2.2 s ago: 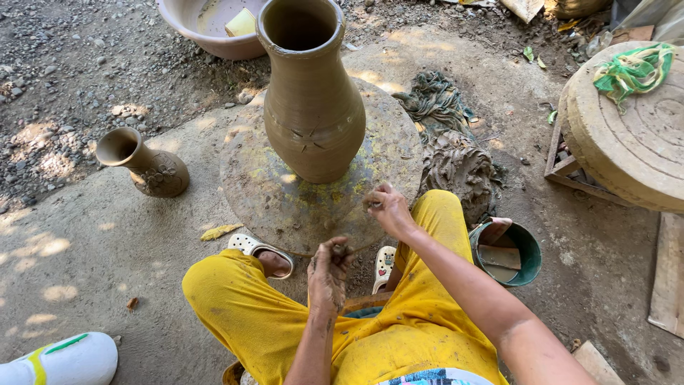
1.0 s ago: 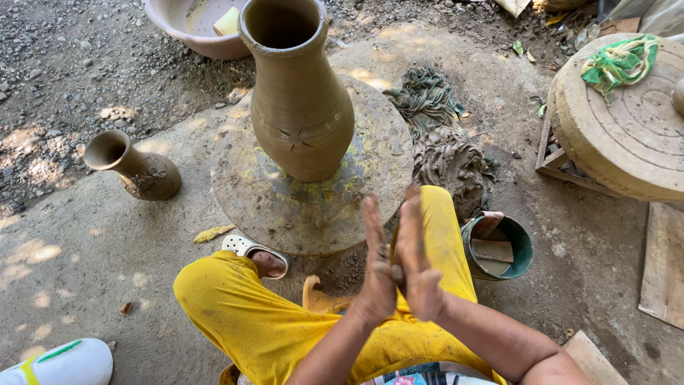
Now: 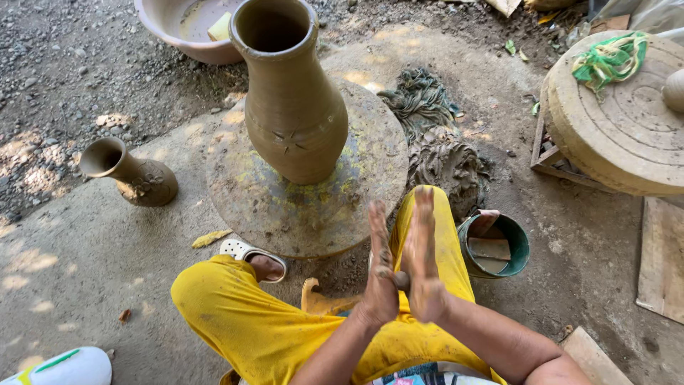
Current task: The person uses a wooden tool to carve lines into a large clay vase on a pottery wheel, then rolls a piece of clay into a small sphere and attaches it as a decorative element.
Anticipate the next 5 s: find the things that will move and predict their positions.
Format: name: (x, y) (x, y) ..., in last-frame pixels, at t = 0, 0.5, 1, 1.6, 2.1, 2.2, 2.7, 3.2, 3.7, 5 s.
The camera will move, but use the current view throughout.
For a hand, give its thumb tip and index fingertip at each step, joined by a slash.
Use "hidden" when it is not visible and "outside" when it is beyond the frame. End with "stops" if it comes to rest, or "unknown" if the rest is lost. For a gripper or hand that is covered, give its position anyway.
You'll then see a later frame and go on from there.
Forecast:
small clay ball: (401, 280) (380, 262) (345, 267) (333, 267) (355, 263) (355, 263) (359, 260) (354, 253) (343, 257) (388, 273)
small clay lump: (348, 199) (348, 199) (355, 197) (364, 225) (369, 255) (369, 254) (370, 252) (370, 246) (359, 193) (359, 195)
left hand: (377, 261)/(368, 199) (341, 248)/(379, 242) (357, 257)/(357, 251) (350, 258)/(343, 244) (365, 263)/(356, 250) (363, 262)/(356, 250) (357, 260)/(357, 251) (354, 256)/(352, 247) (332, 252)/(348, 248) (350, 269)/(357, 208)
right hand: (434, 280)/(422, 212) (396, 208)/(399, 171) (363, 211)/(350, 192) (367, 237)/(360, 223) (371, 264)/(362, 244) (370, 265)/(362, 244) (372, 262)/(363, 246) (367, 254)/(366, 244) (360, 203)/(356, 190) (412, 261)/(401, 202)

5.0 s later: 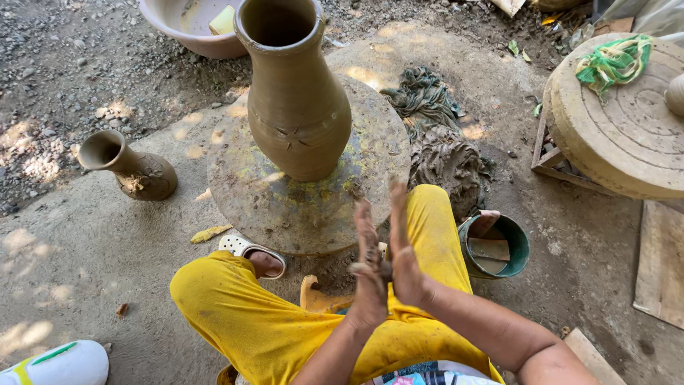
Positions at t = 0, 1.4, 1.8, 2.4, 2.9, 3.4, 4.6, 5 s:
small clay ball: (386, 271) (345, 257) (296, 229) (318, 227) stops
small clay lump: (355, 191) (355, 191) (354, 194) (349, 234) (382, 253) (382, 271) (381, 262) (372, 252)
left hand: (347, 266)/(355, 204) (323, 248)/(344, 242) (307, 238)/(276, 210) (333, 220)/(344, 209) (354, 243)/(361, 200) (358, 256)/(354, 197) (342, 238)/(383, 232) (363, 248)/(362, 237)
right hand: (410, 258)/(399, 199) (395, 198)/(394, 167) (362, 209)/(349, 192) (355, 248)/(352, 216) (397, 240)/(392, 185) (407, 272)/(396, 209) (424, 196)/(453, 159) (456, 190)/(458, 178)

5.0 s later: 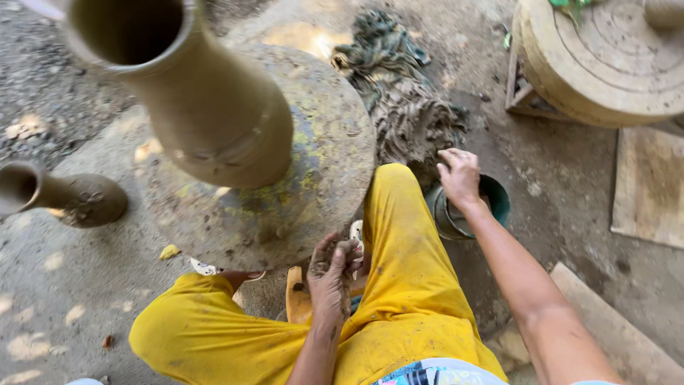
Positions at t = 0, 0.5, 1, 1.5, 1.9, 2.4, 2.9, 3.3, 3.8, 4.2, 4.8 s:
small clay lump: (348, 255) (348, 246) (356, 241) (366, 252) (370, 273) (338, 312) (366, 329) (361, 333) (361, 319) (298, 244) (268, 215)
left hand: (338, 250)/(338, 237) (340, 246)/(344, 238) (343, 242)/(351, 233) (359, 255)/(362, 239) (365, 274)/(369, 258) (306, 298)/(313, 238) (329, 348)/(320, 248) (335, 329)/(319, 244) (319, 296)/(336, 234) (308, 241)/(310, 230) (281, 210)/(264, 206)
right hand: (438, 164)/(439, 150) (426, 158)/(424, 142) (428, 168)/(431, 164) (377, 255)/(379, 228) (382, 283)/(392, 217) (361, 347)/(333, 276) (391, 323)/(372, 238) (394, 340)/(373, 253) (372, 321)/(368, 248) (464, 186)/(488, 142) (443, 153)/(444, 139)

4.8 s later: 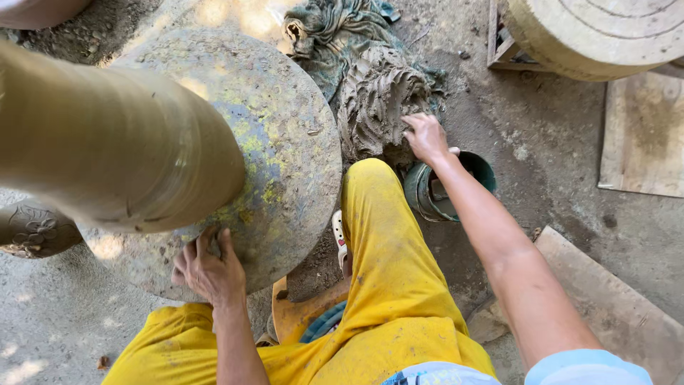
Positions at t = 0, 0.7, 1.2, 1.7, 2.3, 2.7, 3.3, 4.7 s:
clay ball shaped into a disc: hidden hidden (385, 111) (353, 274) outside outside outside (330, 356)
small clay lump: (217, 242) (229, 234) stops
left hand: (231, 232)/(211, 231) (229, 265)/(218, 255) (235, 271)/(222, 260) (328, 258)/(351, 232) outside/(296, 292) outside/(281, 326) outside/(283, 334) (263, 323)/(317, 268)
right hand: (404, 133)/(404, 116) (376, 105)/(376, 85) (379, 115)/(382, 109) (359, 296)/(353, 280) outside/(361, 296) outside/(347, 303) outside/(375, 315) (335, 373)/(318, 360)

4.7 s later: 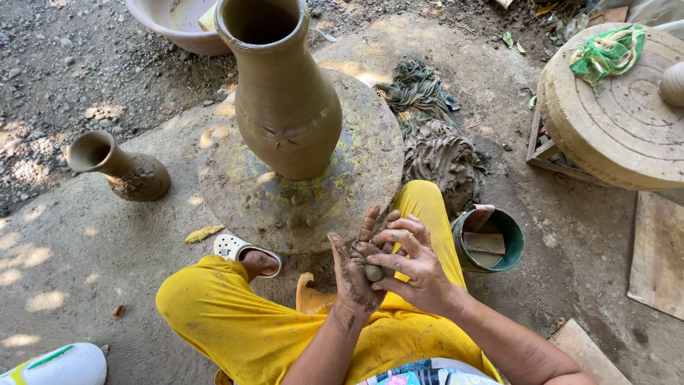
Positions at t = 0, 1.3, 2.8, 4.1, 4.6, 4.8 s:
clay ball shaped into a disc: (374, 272) (381, 261) (384, 266) (386, 258) stops
left hand: (328, 235)/(377, 211) (384, 269)/(351, 219) (386, 278)/(341, 221) (360, 247)/(363, 230) (382, 253)/(358, 220) (385, 262)/(359, 218)
right hand: (375, 285)/(371, 258) (386, 275)/(382, 249) (390, 283)/(384, 259) (394, 274)/(388, 244) (387, 274)/(383, 242) (388, 269)/(382, 241)

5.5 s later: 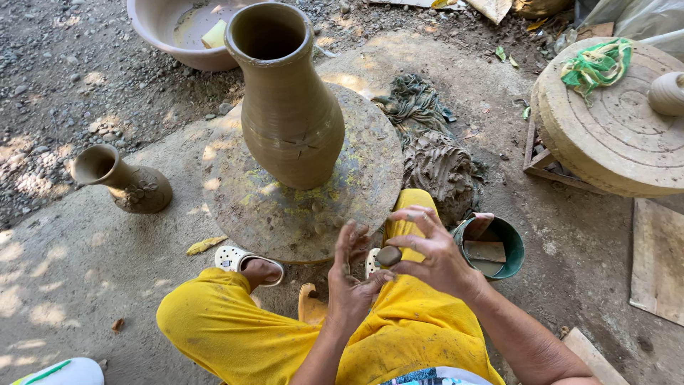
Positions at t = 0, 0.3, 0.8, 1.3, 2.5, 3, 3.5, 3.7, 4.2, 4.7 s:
clay ball shaped into a disc: (388, 256) (382, 251) (287, 174) (287, 142) stops
small clay ball: (341, 220) (341, 220) (341, 220) (341, 220) (341, 220) (341, 220) (339, 219) (337, 230) (357, 249) (365, 267)
left hand: (396, 273)/(358, 225) (378, 269)/(372, 238) (302, 186)/(276, 176) (298, 154)/(273, 144) (296, 144)/(224, 139) (287, 141)/(220, 138) (263, 222)/(229, 214) (299, 242)/(291, 228) (356, 259)/(347, 241) (367, 270)/(344, 233)
right hand: (394, 271)/(392, 243) (381, 263)/(392, 243) (381, 209)/(370, 197) (392, 211)/(383, 202) (396, 213)/(392, 204) (388, 219)/(385, 209) (339, 234)/(340, 216) (343, 244)/(338, 220) (369, 267)/(363, 230) (372, 280)/(365, 252)

